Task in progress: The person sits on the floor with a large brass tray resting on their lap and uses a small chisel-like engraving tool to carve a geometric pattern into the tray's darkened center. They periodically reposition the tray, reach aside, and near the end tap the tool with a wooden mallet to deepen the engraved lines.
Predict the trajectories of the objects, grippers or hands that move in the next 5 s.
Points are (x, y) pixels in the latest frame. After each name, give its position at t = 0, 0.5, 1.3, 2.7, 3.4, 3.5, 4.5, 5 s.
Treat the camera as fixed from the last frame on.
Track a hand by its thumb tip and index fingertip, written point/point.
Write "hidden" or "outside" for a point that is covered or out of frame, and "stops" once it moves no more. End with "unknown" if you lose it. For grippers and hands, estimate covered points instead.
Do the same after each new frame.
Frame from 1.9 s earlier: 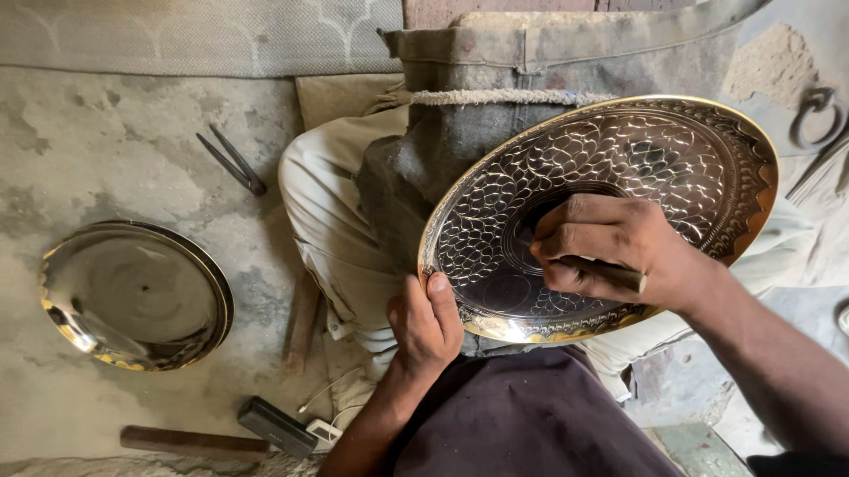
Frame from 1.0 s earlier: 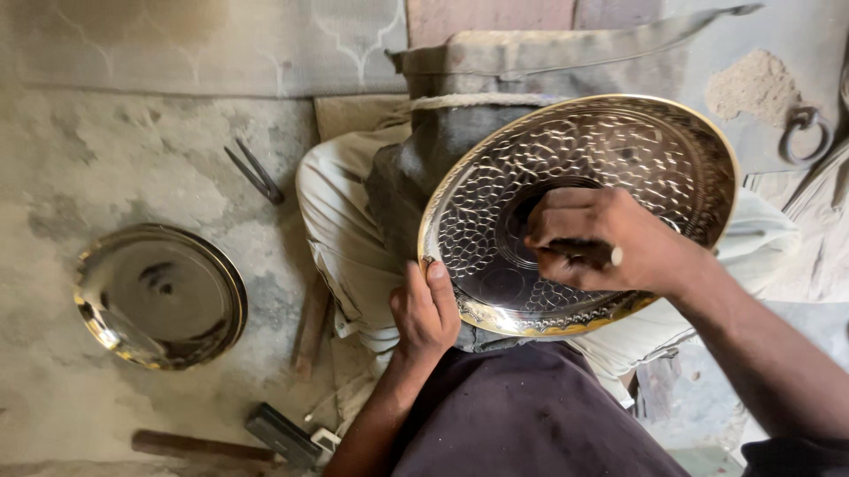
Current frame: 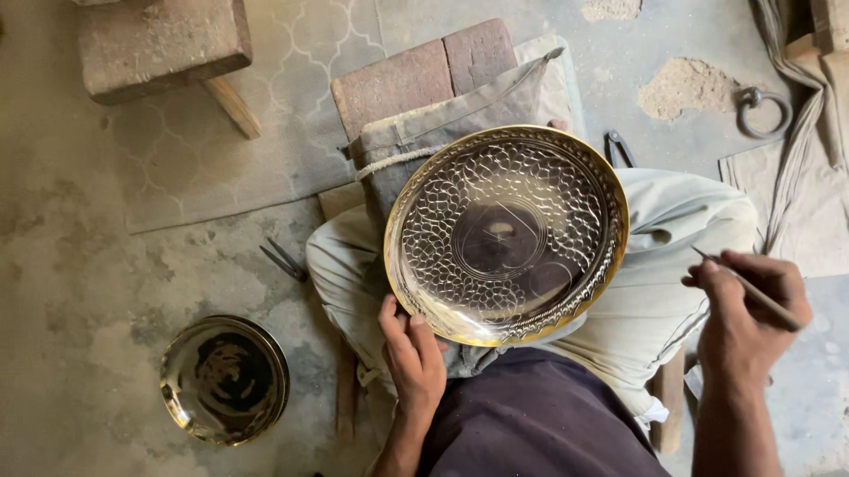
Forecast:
engraved black and brass tray: (505, 236) (514, 243) (516, 263) (524, 263) (528, 256) (530, 256) (522, 247) (482, 255)
chisel-like engraving tool: (749, 288) (562, 260) (538, 278) (523, 299) (520, 298) (520, 298) (533, 296) (527, 291)
left hand: (420, 318)/(400, 291) (411, 292)/(416, 280) (408, 318)/(418, 311) (408, 322)/(418, 313) (411, 319)/(419, 308) (412, 319)/(422, 313) (413, 309)/(418, 315) (475, 150)/(457, 121)
right hand: (712, 272)/(725, 268) (543, 253)/(548, 242) (520, 258)/(530, 257) (497, 286)/(506, 282) (493, 292)/(497, 285) (493, 295)/(495, 285) (511, 304)/(503, 295) (504, 291)/(506, 278)

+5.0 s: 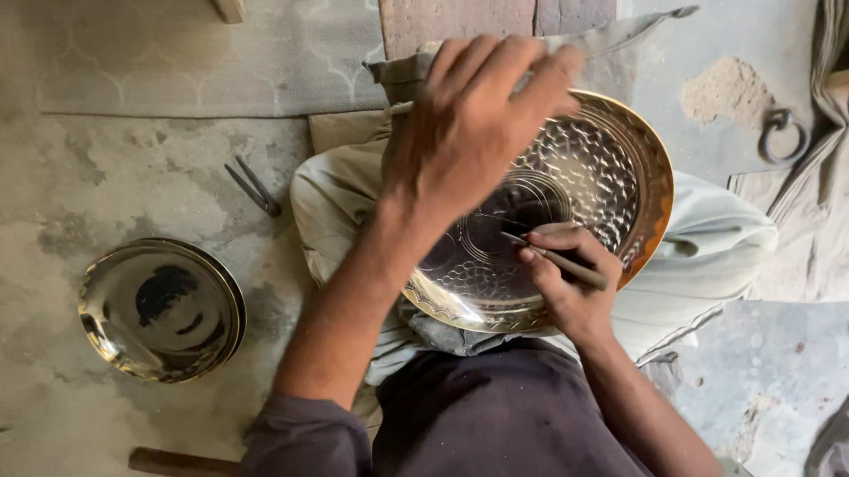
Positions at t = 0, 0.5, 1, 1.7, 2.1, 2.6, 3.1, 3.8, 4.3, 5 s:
chisel-like engraving tool: (557, 260) (549, 239) (543, 238) (542, 238) (545, 239) (552, 243) (551, 242) (520, 265) stops
left hand: (571, 85)/(565, 40) (411, 253)/(398, 242) (408, 261)/(411, 263) (408, 265)/(410, 266) (406, 265)/(409, 268) (407, 263)/(411, 267) (407, 262)/(409, 266) (403, 259)/(404, 259) stops
right hand: (532, 255)/(537, 242) (529, 212)/(543, 216) (524, 212)/(541, 215) (512, 221)/(526, 214) (509, 233)/(522, 224) (508, 242)/(523, 228) (520, 238)/(530, 228) (500, 235)/(516, 237) (493, 243)/(511, 244) (483, 257)/(499, 247)

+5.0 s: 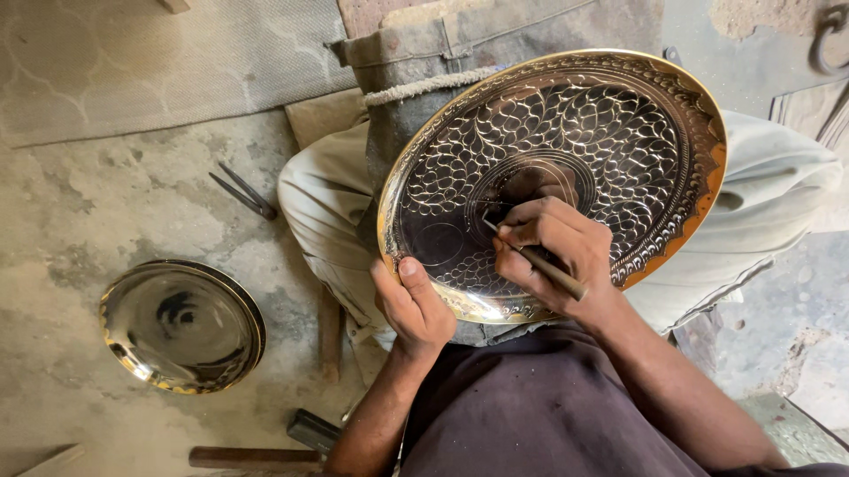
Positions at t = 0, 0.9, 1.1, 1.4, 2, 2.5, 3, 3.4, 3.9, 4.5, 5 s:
engraved black and brass tray: (550, 186) (548, 197) (525, 199) (508, 188) (527, 189) (531, 196) (541, 193) (542, 193) (543, 193) (539, 198) (538, 201)
chisel-like engraving tool: (535, 258) (791, 293) (795, 289) (789, 255) (616, 194) (629, 198) (629, 202) (631, 210) (629, 223) (627, 237) (627, 251)
left hand: (409, 261)/(409, 255) (402, 125)/(395, 94) (354, 174)/(340, 136) (415, 298)/(388, 263) (397, 246)/(406, 228) (399, 257)/(408, 238) (401, 256)/(412, 241) (403, 258)/(407, 233) (401, 258)/(410, 238) stops
right hand: (494, 251)/(511, 239) (750, 268)/(756, 276) (758, 264)/(765, 274) (748, 234)/(752, 225) (570, 197)/(582, 173) (570, 198)/(582, 180) (568, 204)/(582, 180) (569, 209)/(585, 189) (575, 217)/(592, 203) (579, 230)/(594, 213) (580, 243)/(597, 222)

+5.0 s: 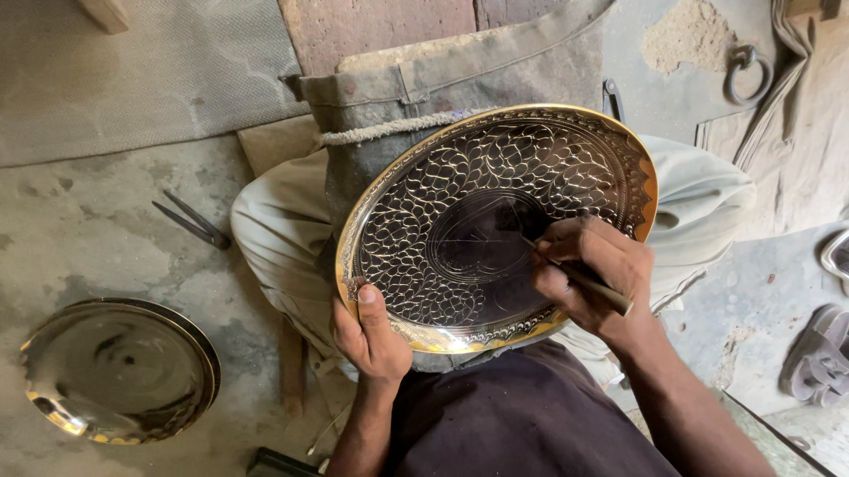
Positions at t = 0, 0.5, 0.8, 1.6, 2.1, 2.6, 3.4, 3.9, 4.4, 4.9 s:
engraved black and brass tray: (496, 228) (494, 229) (493, 230) (486, 232) (483, 233) (482, 232) (473, 220) (466, 217) (468, 217) (473, 218)
chisel-like engraving tool: (580, 277) (572, 289) (566, 296) (550, 312) (545, 316) (538, 317) (712, 285) (720, 284) (708, 280) (593, 264)
left hand: (366, 292)/(372, 271) (365, 293)/(371, 268) (365, 295)/(362, 264) (359, 299)/(355, 265) (357, 298)/(351, 265) (356, 298)/(348, 263) (353, 281)/(351, 248) (355, 285)/(344, 252) (359, 288)/(350, 256) (361, 289)/(358, 262)
right hand: (537, 270)/(552, 250) (537, 271)/(554, 266) (535, 274)/(556, 272) (524, 281)/(542, 286) (517, 287)/(531, 289) (510, 290)/(524, 289) (674, 252)/(677, 263) (687, 256)/(693, 269) (673, 250)/(675, 258) (556, 258)/(557, 241)

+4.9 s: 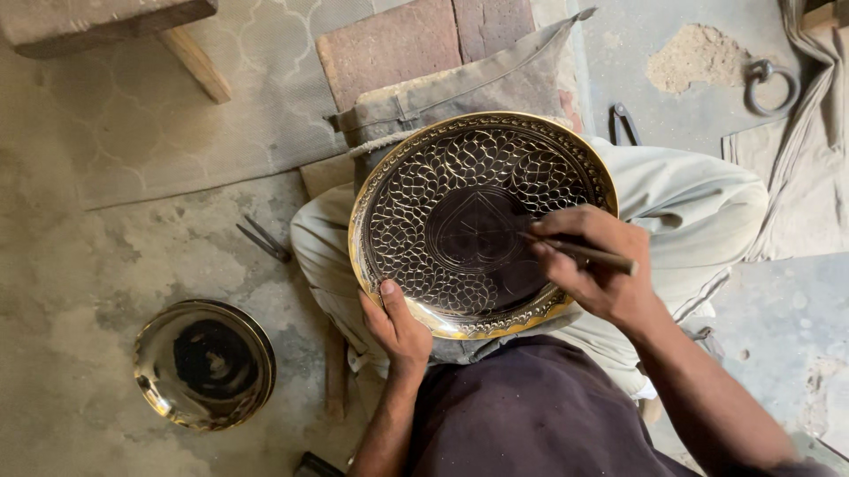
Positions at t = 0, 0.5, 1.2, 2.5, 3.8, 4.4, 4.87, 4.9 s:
chisel-like engraving tool: (580, 252) (553, 229) (558, 249) (541, 267) (541, 260) (543, 265) stops
left hand: (386, 285)/(386, 265) (387, 288)/(388, 267) (391, 286)/(398, 274) (388, 292)/(386, 264) (389, 282)/(405, 270) outside outside outside
right hand: (545, 248)/(546, 234) (526, 234)/(530, 218) (541, 245)/(541, 235) (525, 256)/(531, 249) (525, 247)/(531, 242) (529, 250)/(531, 249) (536, 262)/(538, 260) (536, 261)/(538, 260)

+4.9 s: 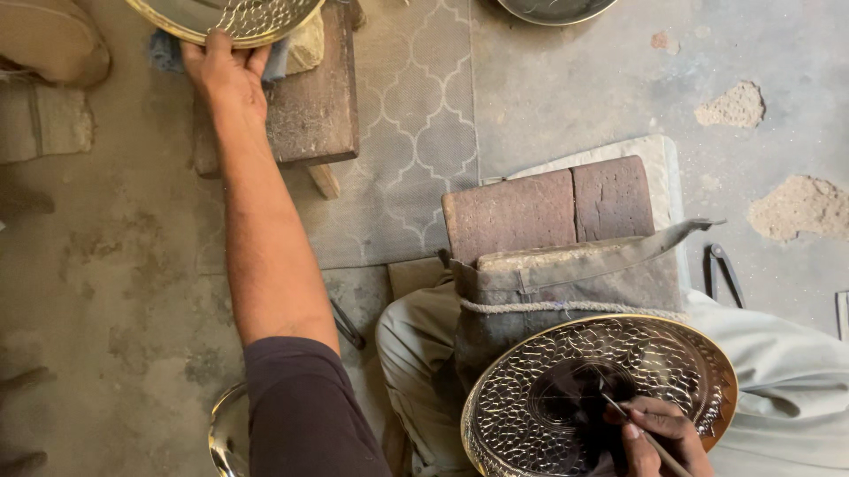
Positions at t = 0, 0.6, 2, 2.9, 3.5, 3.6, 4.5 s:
chisel-like engraving tool: (647, 437) (643, 421) (642, 414) (651, 431) (645, 446) (644, 443) (640, 457)
shiny patterned brass tray: (225, 13) (216, 9) (231, 3) outside hidden hidden hidden
left hand: (213, 4)/outside (215, 16)/outside (212, 12)/outside (248, 113)/(226, 103) (471, 401)/(461, 373) (467, 402)/(461, 374) (465, 407)/(460, 380)
right hand: (636, 423)/(638, 421) (640, 410)/(643, 409) (639, 405)/(643, 403) (631, 416)/(632, 407) (628, 431)/(634, 421) (622, 427)/(632, 422) (621, 432)/(634, 434)

